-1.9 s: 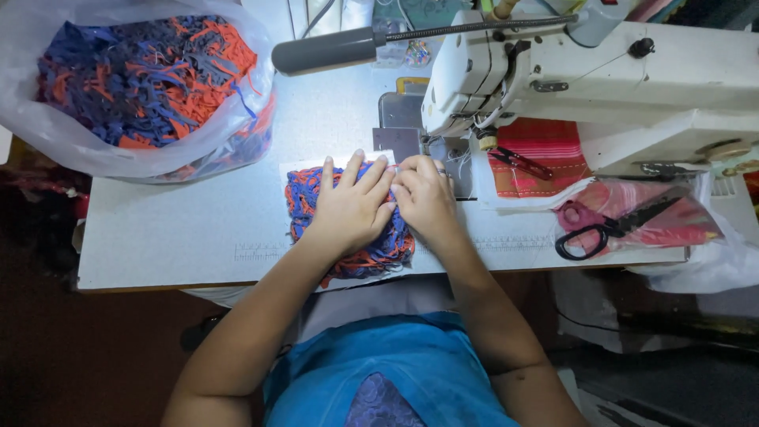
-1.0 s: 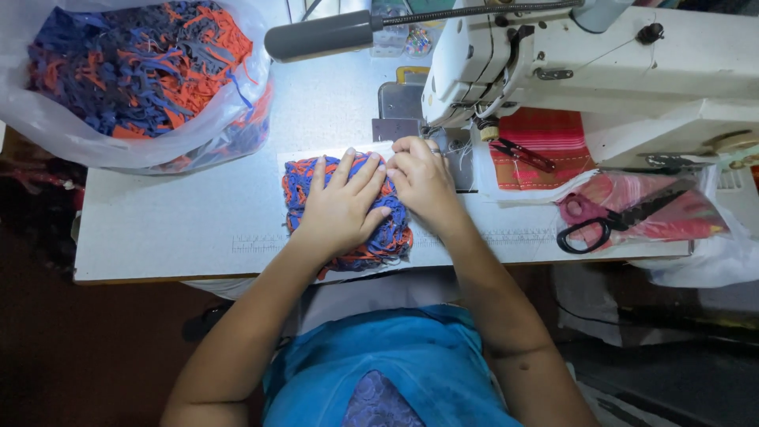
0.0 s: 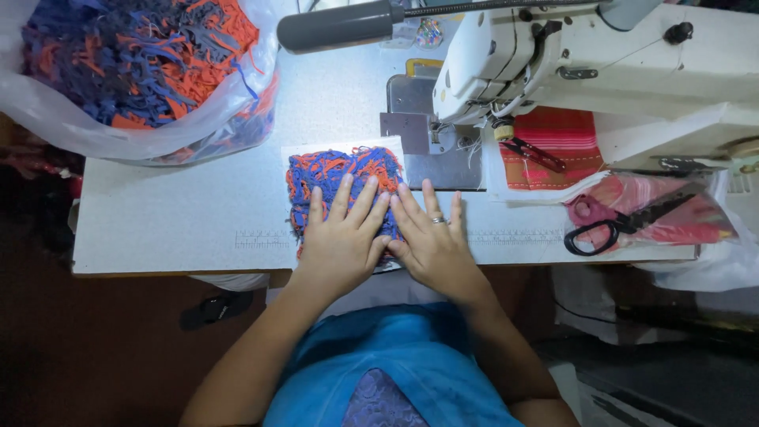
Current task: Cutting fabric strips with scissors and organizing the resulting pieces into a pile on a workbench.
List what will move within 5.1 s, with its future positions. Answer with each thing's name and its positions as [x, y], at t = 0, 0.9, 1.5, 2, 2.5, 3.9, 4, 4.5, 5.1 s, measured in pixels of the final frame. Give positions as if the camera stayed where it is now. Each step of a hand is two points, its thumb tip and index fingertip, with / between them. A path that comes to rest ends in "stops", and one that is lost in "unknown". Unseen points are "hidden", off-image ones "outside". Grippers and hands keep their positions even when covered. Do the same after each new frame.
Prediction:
left hand: [390, 236]/[388, 195] [316, 262]/[321, 249] [236, 212]/[262, 154] [214, 183]/[252, 128] [223, 163]/[258, 115] [322, 165]/[321, 135] [326, 160]/[325, 135] [303, 172]/[301, 152] [389, 247]/[388, 242]
right hand: [390, 241]/[391, 198] [343, 254]/[333, 234] [317, 233]/[323, 170] [301, 213]/[305, 161] [292, 206]/[296, 158] [364, 136]/[354, 129] [365, 146]/[357, 138] [396, 162]/[380, 152] [413, 234]/[416, 228]

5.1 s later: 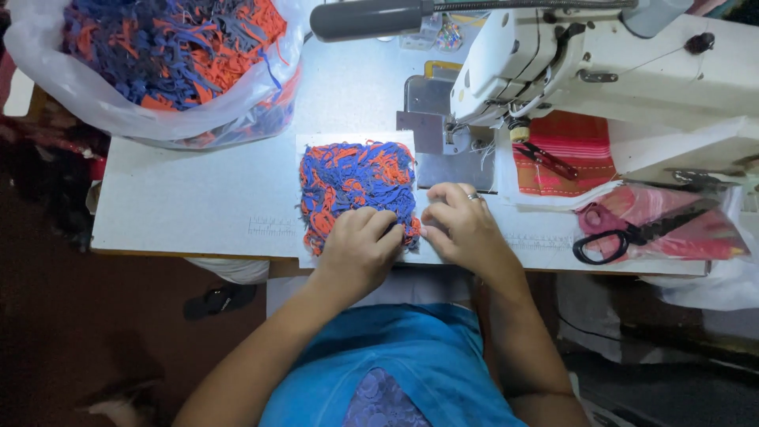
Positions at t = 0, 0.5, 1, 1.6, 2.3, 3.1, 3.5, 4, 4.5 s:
left hand: [401, 240]/[401, 235] [390, 252]/[390, 228] [328, 251]/[328, 235] [335, 258]/[325, 241] [329, 256]/[317, 241] [334, 183]/[343, 184] [338, 192]/[338, 185] [336, 197]/[342, 191] [342, 175]/[350, 170]
right hand: [424, 230]/[428, 224] [414, 230]/[414, 225] [387, 238]/[390, 230] [373, 243]/[374, 235] [338, 239]/[333, 234] [357, 212]/[361, 214] [371, 194]/[363, 185] [401, 186]/[389, 187] [403, 175]/[390, 175]

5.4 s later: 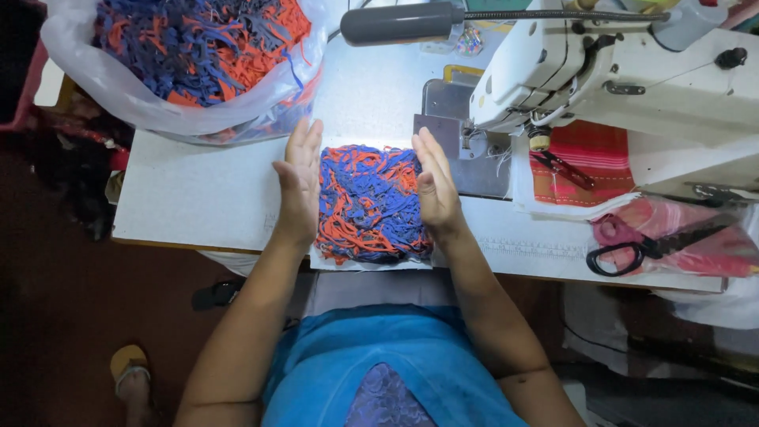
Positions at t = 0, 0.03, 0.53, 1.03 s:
left hand: [270, 165]/[307, 120] [272, 164]/[309, 121] [269, 149]/[312, 110] [298, 144]/[320, 108]
right hand: [423, 171]/[411, 136] [426, 170]/[411, 135] [501, 160]/[448, 119] [407, 171]/[404, 140]

